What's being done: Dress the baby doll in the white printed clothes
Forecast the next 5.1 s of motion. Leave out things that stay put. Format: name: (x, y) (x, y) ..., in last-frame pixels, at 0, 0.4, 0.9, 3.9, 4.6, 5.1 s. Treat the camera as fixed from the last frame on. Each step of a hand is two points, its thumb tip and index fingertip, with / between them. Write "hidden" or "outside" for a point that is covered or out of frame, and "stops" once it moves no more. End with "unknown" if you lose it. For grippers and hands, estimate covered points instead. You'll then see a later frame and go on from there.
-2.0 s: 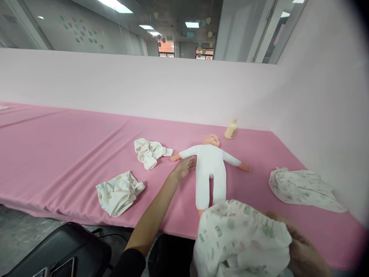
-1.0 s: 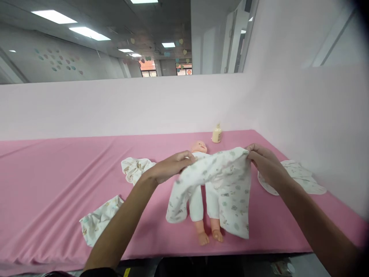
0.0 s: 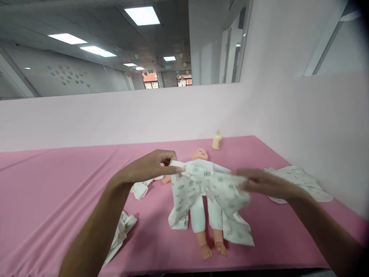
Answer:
white baby pants with green print: (208, 189) (216, 158) (225, 176) (263, 207) (307, 221) (320, 225)
left hand: (182, 171)/(169, 172) (200, 126)/(189, 141) (216, 140)/(204, 151) (236, 195)/(235, 193) (198, 186)/(200, 188) (176, 190)/(177, 193)
right hand: (240, 174)/(245, 178) (234, 131)/(254, 142) (234, 128)/(253, 137) (266, 210)/(255, 206) unknown

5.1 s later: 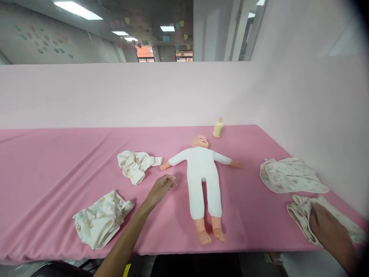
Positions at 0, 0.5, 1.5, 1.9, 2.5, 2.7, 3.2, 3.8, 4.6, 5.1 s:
white printed baby shirt: (136, 165) (136, 165) (153, 177) (167, 188) (180, 168) (174, 176) (166, 218) (175, 208) (161, 256) (149, 179)
left hand: (175, 178)/(176, 181) (125, 211)/(121, 197) unknown
right hand: (308, 215)/(306, 205) (279, 223)/(288, 207) (247, 204)/(248, 189) (192, 185)/(190, 189) (244, 158)/(240, 157) (232, 165)/(228, 165) (183, 186)/(185, 184) (215, 159)/(214, 165) (253, 200)/(251, 209) (183, 148)/(179, 150)

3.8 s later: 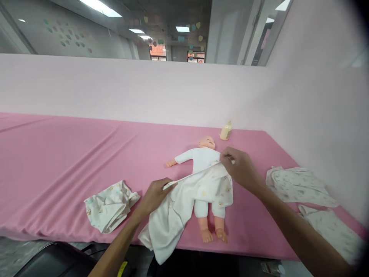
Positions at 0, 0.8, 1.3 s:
white printed baby shirt: (184, 202) (175, 242) (157, 173)
right hand: (225, 160)/(224, 165) (264, 203)/(261, 210) (191, 147)/(187, 148)

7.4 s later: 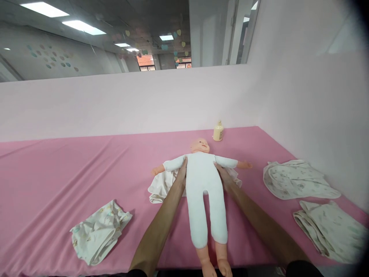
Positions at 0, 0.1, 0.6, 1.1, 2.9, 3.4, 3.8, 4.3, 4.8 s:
white printed baby shirt: (164, 185) (164, 185) (164, 185) (164, 185) (175, 174) (178, 175) (178, 175) (182, 173) (182, 173)
left hand: (189, 158)/(194, 164) (189, 158)/(193, 162) (189, 165)/(188, 166) (174, 174)/(175, 172) (175, 184)/(174, 182) (158, 175)/(155, 174) (154, 168)/(154, 169) (172, 160)/(170, 154) (226, 173)/(233, 166)
right hand: (215, 163)/(210, 163) (215, 163)/(210, 163) (214, 165)/(212, 166) (201, 169)/(203, 163) (188, 156)/(186, 154) (190, 156)/(187, 153) unknown

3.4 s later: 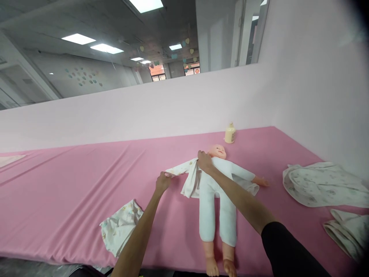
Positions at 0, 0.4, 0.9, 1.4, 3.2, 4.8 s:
white printed baby shirt: (191, 176) (191, 176) (195, 175) (195, 175) (240, 182) (249, 180)
left hand: (172, 176)/(169, 175) (168, 170)/(168, 171) (185, 162)/(183, 157) (240, 176)/(247, 168) (243, 164)/(239, 157) (246, 171)/(242, 168)

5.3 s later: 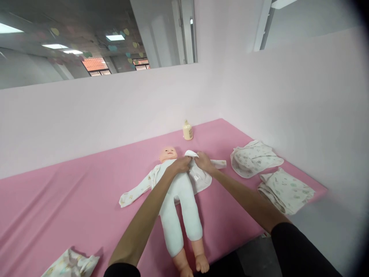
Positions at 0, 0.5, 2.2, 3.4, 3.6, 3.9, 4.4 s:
white printed baby shirt: (199, 174) (193, 177) (183, 181) (180, 185) stops
left hand: (187, 167)/(190, 165) (154, 185)/(153, 183) (163, 163)/(164, 164) unknown
right hand: (196, 157)/(195, 159) (192, 171)/(193, 174) (180, 156)/(180, 159) (177, 160)/(181, 164) stops

